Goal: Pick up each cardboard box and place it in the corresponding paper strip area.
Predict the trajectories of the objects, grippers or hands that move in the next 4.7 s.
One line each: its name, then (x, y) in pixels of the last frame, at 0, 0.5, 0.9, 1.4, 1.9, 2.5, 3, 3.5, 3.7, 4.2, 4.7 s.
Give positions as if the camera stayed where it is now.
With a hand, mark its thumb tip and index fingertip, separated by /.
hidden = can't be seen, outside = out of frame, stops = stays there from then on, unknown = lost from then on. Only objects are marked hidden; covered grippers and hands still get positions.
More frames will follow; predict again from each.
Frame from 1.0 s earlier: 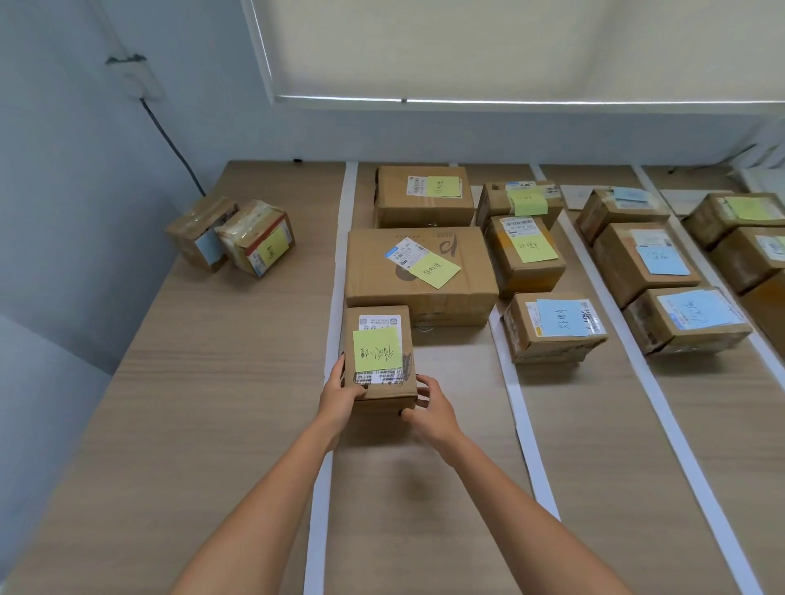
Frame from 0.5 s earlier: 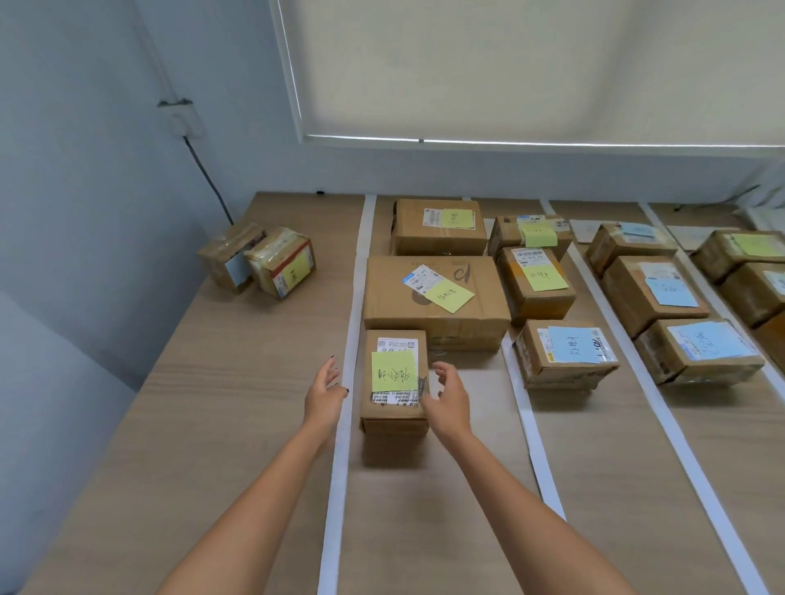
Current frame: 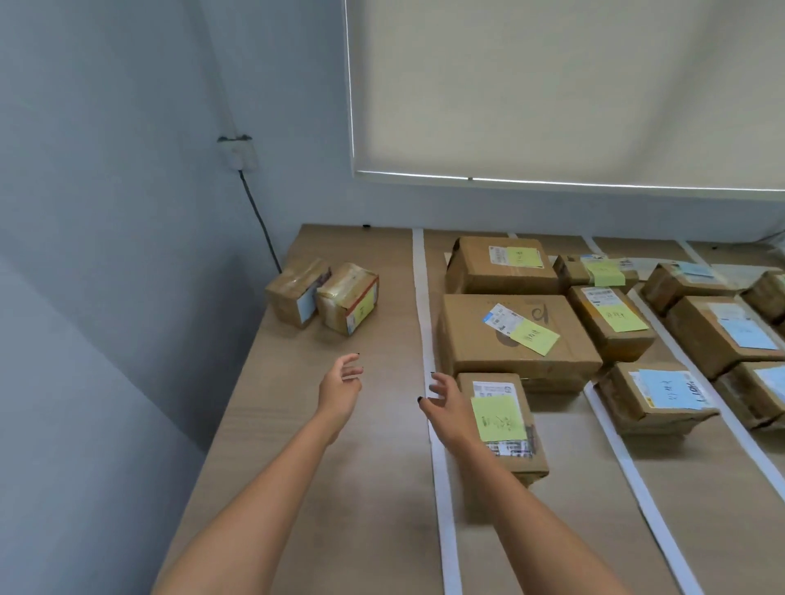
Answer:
taped cardboard box with red stripe and green note: (348, 298) (348, 298) (352, 293) (350, 320) (332, 306) (340, 319) (343, 323) (355, 336) (394, 349) (565, 382) (553, 422)
left hand: (351, 383)/(356, 357) (314, 317)/(309, 294) (332, 311)/(323, 294) (332, 324)/(325, 301) (307, 304)/(289, 261) (349, 340)/(299, 258) (316, 312)/(277, 274) (308, 318)/(321, 305) (351, 334)/(361, 312) (580, 383)/(558, 349) (585, 421)/(560, 390)
right hand: (420, 397)/(429, 373) (350, 337)/(364, 320) (337, 314)/(355, 298) (346, 322)/(352, 302) (347, 295)/(380, 273) (372, 295)/(373, 285) (326, 320)/(367, 297) (352, 344)/(361, 317) (402, 361)/(421, 329) (630, 397)/(632, 374) (626, 437)/(624, 412)

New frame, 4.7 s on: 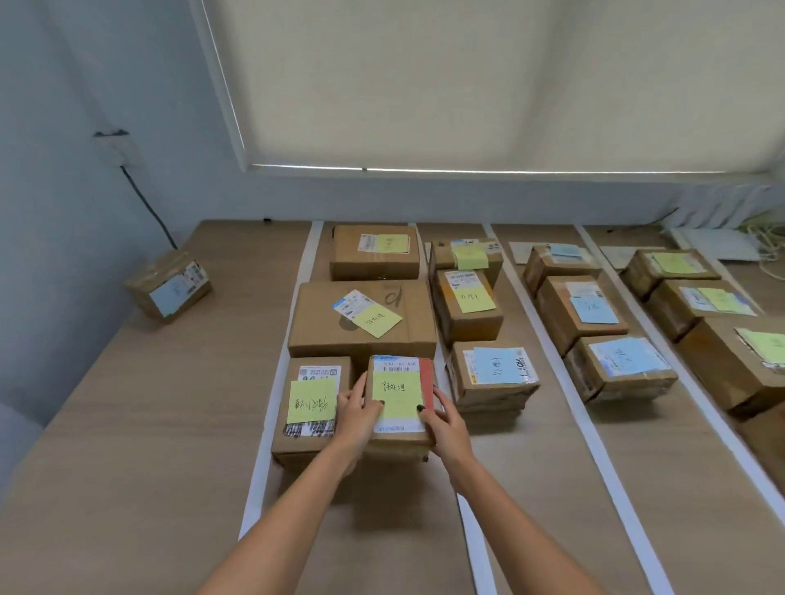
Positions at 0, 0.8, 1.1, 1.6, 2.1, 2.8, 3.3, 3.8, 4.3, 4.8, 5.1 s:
small taped cardboard box with blue note: (169, 286) (169, 286) (169, 286) (169, 286) (193, 287) (177, 243) (149, 245) (171, 282) (208, 298) (457, 361) (519, 377)
left hand: (377, 398)/(366, 369) (354, 367)/(354, 353) (218, 321)/(229, 304) (103, 303)/(108, 290) (160, 278)/(174, 284) (132, 240)/(155, 244) (76, 255)/(100, 242) (74, 266)/(118, 279) (135, 295)/(165, 292) (434, 369)/(437, 364) (506, 383)/(500, 373)
right hand: (419, 412)/(429, 388) (405, 350)/(419, 329) (275, 327)/(287, 304) (165, 321)/(178, 306) (181, 299)/(201, 288) (152, 268)/(151, 244) (120, 251)/(135, 240) (78, 285)/(196, 250) (180, 310)/(221, 286) (490, 385)/(504, 352) (579, 403)/(583, 368)

